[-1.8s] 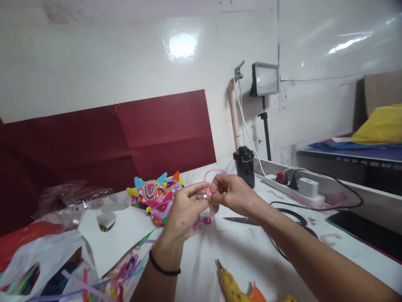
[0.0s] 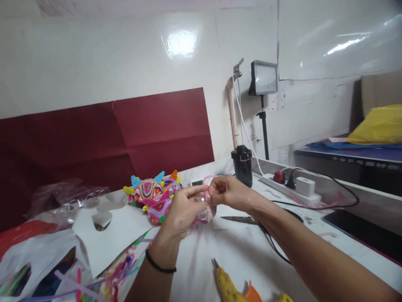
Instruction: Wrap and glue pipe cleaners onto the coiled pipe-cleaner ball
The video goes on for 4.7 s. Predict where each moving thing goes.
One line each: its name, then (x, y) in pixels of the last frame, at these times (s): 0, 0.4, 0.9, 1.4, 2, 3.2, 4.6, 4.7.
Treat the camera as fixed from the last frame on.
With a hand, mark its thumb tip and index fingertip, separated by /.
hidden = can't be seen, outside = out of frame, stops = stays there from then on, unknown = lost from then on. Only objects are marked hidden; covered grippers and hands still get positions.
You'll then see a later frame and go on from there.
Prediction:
clear plastic ball with coiled multicolored pipe cleaners: (208, 204) (205, 202) (203, 199) (208, 201) (213, 207) (213, 213) stops
pink pipe cleaner: (207, 178) (203, 178) (202, 173) (206, 174) (213, 181) (219, 192) (233, 203) (234, 204)
left hand: (214, 202)/(212, 188) (208, 202)/(209, 186) (202, 201)/(205, 183) (207, 204)/(207, 185) (210, 213)/(216, 191) (214, 223)/(220, 189) (209, 224)/(217, 187) (210, 225)/(217, 187)
right hand: (209, 201)/(212, 198) (208, 200)/(208, 196) (206, 203)/(204, 201) (213, 180)/(215, 188) (215, 193)/(215, 185) (218, 203)/(216, 195) (218, 200)/(221, 198) (218, 201)/(221, 199)

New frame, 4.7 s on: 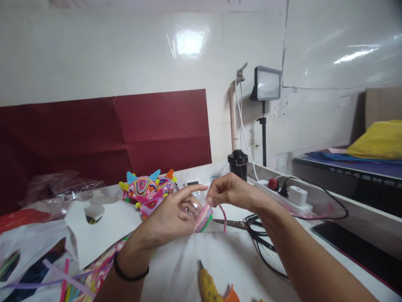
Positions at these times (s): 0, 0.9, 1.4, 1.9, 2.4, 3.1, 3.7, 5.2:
clear plastic ball with coiled multicolored pipe cleaners: (202, 216) (207, 228) (201, 222) (200, 220) (199, 210) (196, 202) (195, 207) (189, 198)
pink pipe cleaner: (222, 208) (240, 230) (232, 230) (231, 228) (230, 219) (222, 211) (221, 212) (219, 206)
left hand: (196, 227)/(207, 190) (196, 236)/(207, 191) (189, 228)/(196, 182) (188, 225)/(196, 185) (189, 194)/(194, 180) (195, 198)/(199, 188) (197, 200)/(193, 200) (188, 192)/(183, 194)
right hand: (206, 204)/(210, 202) (215, 211)/(203, 198) (210, 203)/(200, 179) (210, 203)/(200, 178) (208, 198)/(203, 175) (197, 200)/(202, 179) (201, 205)/(199, 185) (195, 193)/(198, 186)

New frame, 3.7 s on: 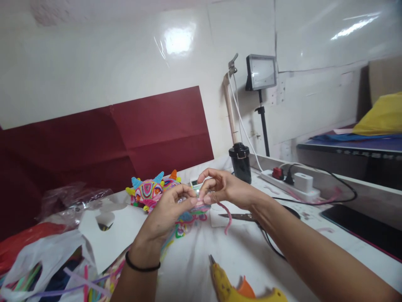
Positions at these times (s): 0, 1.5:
clear plastic ball with coiled multicolored pipe cleaners: (199, 206) (193, 197)
left hand: (200, 199)/(196, 199) (191, 191)/(186, 194)
right hand: (204, 203)/(201, 184) (198, 192)/(200, 185)

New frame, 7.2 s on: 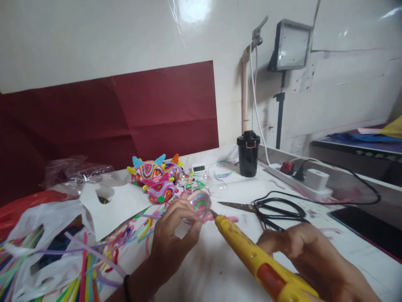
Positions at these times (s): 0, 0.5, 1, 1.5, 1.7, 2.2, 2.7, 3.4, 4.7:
clear plastic ball with coiled multicolored pipe cleaners: (199, 204) (200, 205) (201, 206) (202, 207) (204, 208) (201, 207) (179, 198) (182, 205) (185, 207)
pink pipe cleaner: (208, 219) (208, 220) (212, 220) (214, 222) (217, 223) (222, 220) (208, 200) (197, 208) (200, 205)
yellow hot glue gun: (267, 268) (268, 264) (269, 260) (270, 261) (271, 261) (266, 239) (231, 261) (231, 279) (231, 279)
left hand: (197, 220)/(199, 226) (196, 219)/(196, 226) (196, 220)/(197, 226) (196, 220)/(196, 227) (196, 221)/(196, 228) (191, 216)/(190, 221) (169, 204)/(165, 208) (171, 208)/(170, 213) (174, 212)/(170, 218)

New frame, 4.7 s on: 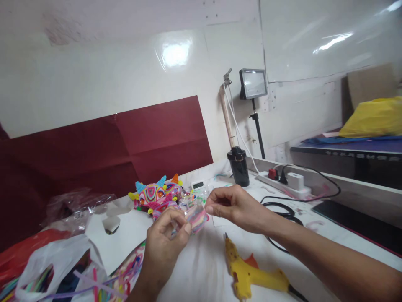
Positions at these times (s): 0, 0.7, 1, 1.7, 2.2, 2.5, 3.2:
clear plastic ball with coiled multicolored pipe cleaners: (195, 218) (197, 220) (196, 224) (203, 202) (205, 201) (192, 196) (186, 209)
pink pipe cleaner: (207, 213) (210, 214) (210, 216) (222, 194) (222, 193) (201, 189) (190, 202)
left hand: (187, 224)/(184, 229) (189, 227)/(183, 232) (185, 226)/(179, 232) (190, 193)/(190, 195) (192, 193)/(195, 191) (173, 185)/(176, 182) (190, 203)/(185, 207)
right hand: (201, 212)/(212, 216) (204, 217)/(212, 210) (203, 216)/(199, 207) (213, 191)/(214, 192) (212, 191)/(214, 191) (195, 192)/(202, 191) (182, 209)/(193, 207)

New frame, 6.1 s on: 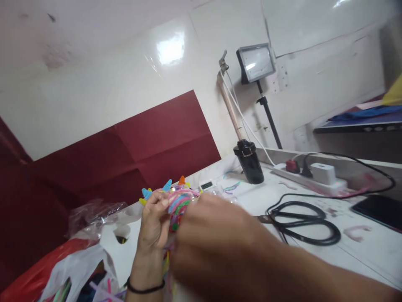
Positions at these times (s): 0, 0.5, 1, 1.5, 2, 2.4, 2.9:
clear plastic ball with coiled multicolored pipe cleaners: (181, 208) (183, 208) (184, 207) (187, 209) (192, 211) (192, 212) (193, 216)
pink pipe cleaner: (190, 192) (191, 199) (191, 199) (193, 199) (198, 200) (199, 202) (202, 206)
left hand: (170, 200)/(163, 204) (178, 205)/(169, 208) (181, 205)/(170, 210) (184, 207)/(173, 212) (185, 209)/(175, 212) (185, 210)/(174, 214) (186, 213)/(176, 215)

